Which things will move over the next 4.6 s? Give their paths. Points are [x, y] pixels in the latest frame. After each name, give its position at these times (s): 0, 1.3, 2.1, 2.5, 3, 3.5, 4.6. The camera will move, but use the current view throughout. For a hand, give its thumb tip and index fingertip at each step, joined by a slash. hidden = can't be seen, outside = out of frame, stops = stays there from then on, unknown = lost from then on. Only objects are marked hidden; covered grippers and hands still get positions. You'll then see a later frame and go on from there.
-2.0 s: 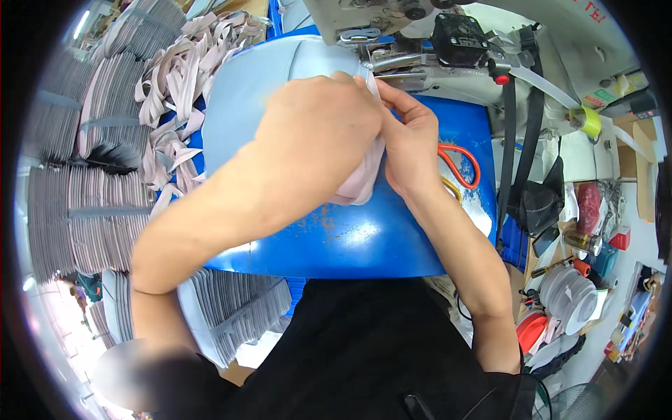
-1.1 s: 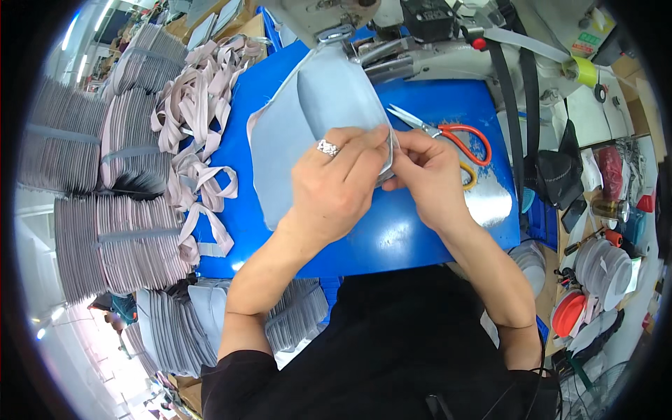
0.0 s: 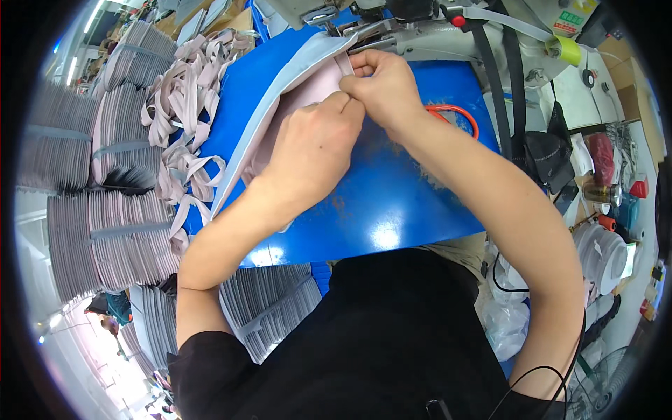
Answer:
light blue fabric pouch with pink underside: [289, 94] [286, 123] [321, 138] [297, 97] [265, 50] [261, 44] [235, 100]
left hand: [343, 127]/[360, 112] [310, 87]/[327, 55] [386, 205]/[394, 196] [358, 160]/[371, 145] [321, 83]/[340, 63] [276, 84]/[328, 48] [323, 104]/[323, 80]
right hand: [345, 83]/[343, 68] [345, 66]/[342, 61] [401, 178]/[390, 165] [378, 132]/[365, 122] [345, 67]/[342, 64] [329, 69]/[347, 60] [346, 65]/[345, 61]

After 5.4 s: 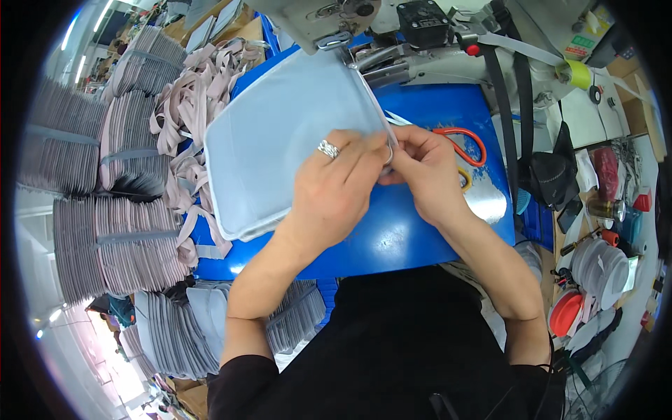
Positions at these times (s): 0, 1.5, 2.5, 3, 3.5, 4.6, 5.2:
light blue fabric pouch with pink underside: [289, 136] [240, 77] [258, 143] [329, 174] [314, 166] [312, 153] [300, 136]
left hand: [370, 168]/[380, 152] [312, 99]/[331, 81] [340, 115]/[342, 94] [351, 112]/[342, 83] [255, 192]/[236, 168] [261, 168]/[251, 148] [254, 176]/[240, 150]
right hand: [383, 149]/[373, 137] [353, 89]/[355, 84] [354, 86]/[357, 86] [370, 106]/[375, 97] [379, 128]/[364, 115] [371, 145]/[378, 129] [382, 133]/[363, 113]

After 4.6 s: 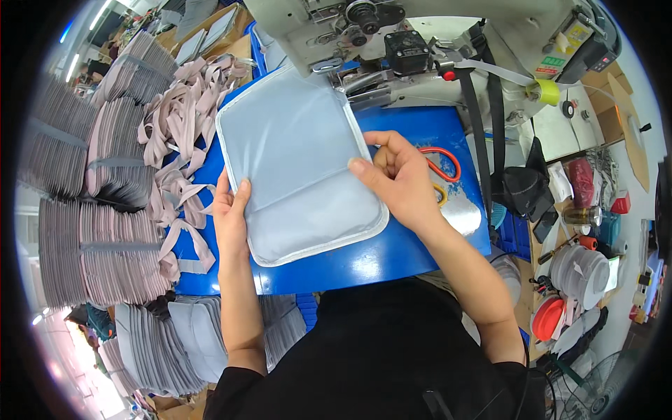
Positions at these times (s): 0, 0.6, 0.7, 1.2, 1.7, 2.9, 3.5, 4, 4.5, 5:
light blue fabric pouch with pink underside: [299, 168] [289, 151] [287, 141] [269, 107] [282, 117] [268, 169] hidden hidden hidden hidden
scissors with red and yellow handles: [433, 163] [433, 163] [433, 163] [433, 163] [433, 163] [331, 169] [392, 156] [390, 153] [399, 151] [399, 151]
pink zipper loop: [186, 247] [186, 247] [186, 247] [186, 247] [186, 247] [186, 247] [186, 247] [187, 253] [244, 253] [293, 195]
left hand: [249, 182]/[239, 162] [244, 188]/[230, 163] [240, 175]/[228, 152] [230, 127]/[223, 109] [241, 146]/[227, 127] [246, 202]/[232, 186] [324, 81]/[315, 69] [194, 271]/[188, 260] [283, 247]/[284, 234] [47, 261]/[38, 265]
right hand: [355, 161]/[361, 147] [366, 150]/[348, 132] [359, 135]/[343, 120] [601, 47]/[606, 42] unknown

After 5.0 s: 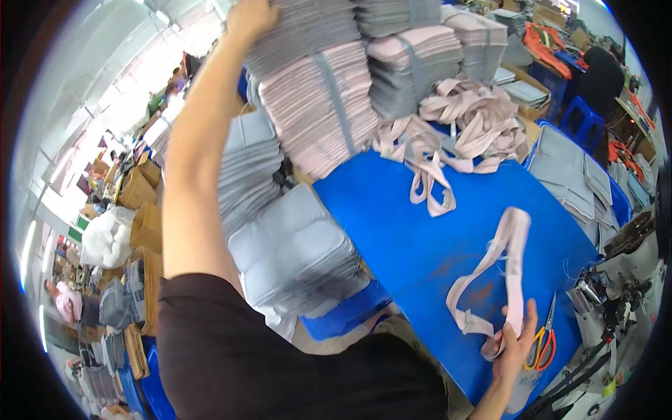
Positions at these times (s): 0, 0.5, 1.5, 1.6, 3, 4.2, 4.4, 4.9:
pink zipper loop: [496, 283] [503, 286] hidden hidden [513, 228] hidden hidden [526, 328]
gray-blue fabric panel with mesh pocket: hidden [308, 101] [486, 323] [485, 322] [523, 305] [552, 291] [556, 288] [562, 282]
left hand: [283, 9]/outside [407, 129]/[405, 118] [508, 264]/[504, 256] [505, 263]/[502, 254] [566, 253]/[565, 249] [506, 310]/[538, 324] [511, 303]/[544, 322] [528, 283]/[558, 304]
right hand: [508, 327]/[533, 303] [523, 309]/[523, 286] [506, 325]/[513, 320] [507, 324]/[513, 317] [548, 317]/[541, 312] [574, 307]/[571, 292] [565, 318]/[567, 301] [556, 317]/[562, 298]

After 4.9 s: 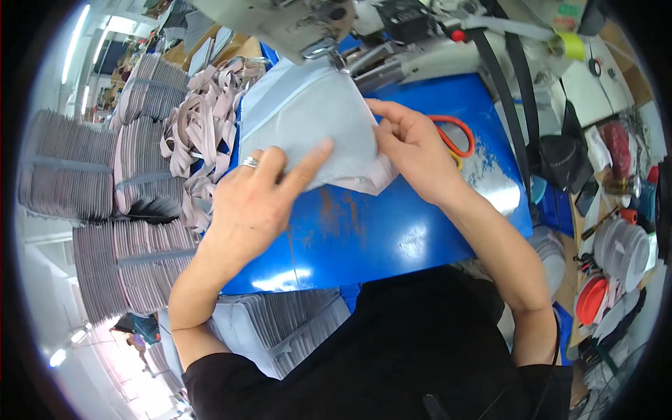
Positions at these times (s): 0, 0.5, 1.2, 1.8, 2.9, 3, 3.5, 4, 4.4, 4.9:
pink zipper loop: [373, 178] [368, 171] [356, 136] [371, 110] [354, 138] [354, 139] [372, 142] [392, 145] [362, 187] [343, 153]
gray-blue fabric panel with mesh pocket: [310, 126] [289, 108] [244, 79] [326, 134] [276, 65] [258, 69] [365, 196] [327, 158] [305, 119] [305, 77]
left hand: [283, 189]/[327, 147] [284, 165]/[335, 127] [285, 124]/[322, 88] [361, 190]/[364, 136] [288, 109]/[324, 77] [292, 114]/[324, 80] [367, 130]/[356, 91] [341, 243]/[382, 203] [309, 182]/[353, 142] [293, 107]/[328, 82]
right hand: [369, 134]/[355, 114] [362, 115]/[348, 97] [355, 103]/[347, 96] [368, 115]/[354, 102] [357, 100]/[350, 92] [355, 101]/[350, 92] [359, 110]/[351, 97] [387, 151]/[370, 134] [374, 135]/[360, 113] [354, 101]/[350, 91]

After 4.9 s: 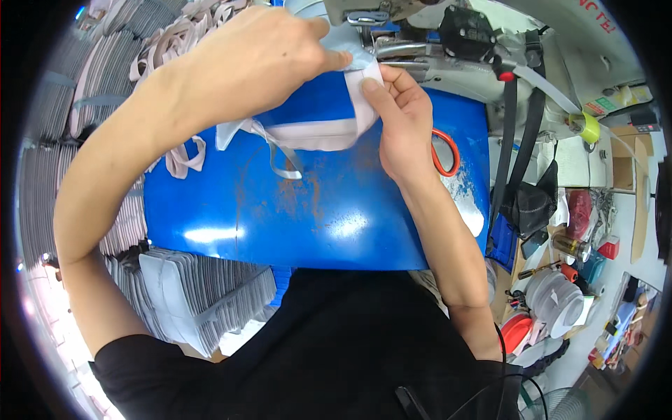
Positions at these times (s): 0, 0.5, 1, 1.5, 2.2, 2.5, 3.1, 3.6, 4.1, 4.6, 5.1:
pink zipper loop: [331, 131] [357, 210] [347, 161] [360, 90] [386, 143] [370, 126] [339, 94] [337, 100] [355, 84] hidden hidden
gray-blue fabric panel with mesh pocket: [326, 37] [333, 181] [325, 98] [312, 107] [310, 111] [311, 85] [314, 54] [284, 104] [275, 138] [293, 155] [327, 157]
left hand: [299, 64]/[349, 52] [369, 103]/[373, 77] [297, 158]/[326, 120] [295, 144]/[297, 118] [337, 179]/[382, 156] [341, 143]/[380, 119] [312, 91]/[343, 49] [308, 79]/[355, 67] [324, 80]/[352, 55] [342, 88]/[354, 64] [350, 93]/[362, 59]
right hand: [366, 82]/[363, 70] [366, 93]/[368, 73] [359, 185]/[356, 166] [332, 153]/[356, 153] [375, 164]/[371, 144] [368, 126]/[363, 106] [367, 64]/[377, 63] [363, 91]/[363, 78] [364, 71]/[362, 71] [368, 72]/[363, 73] [367, 117]/[364, 103]

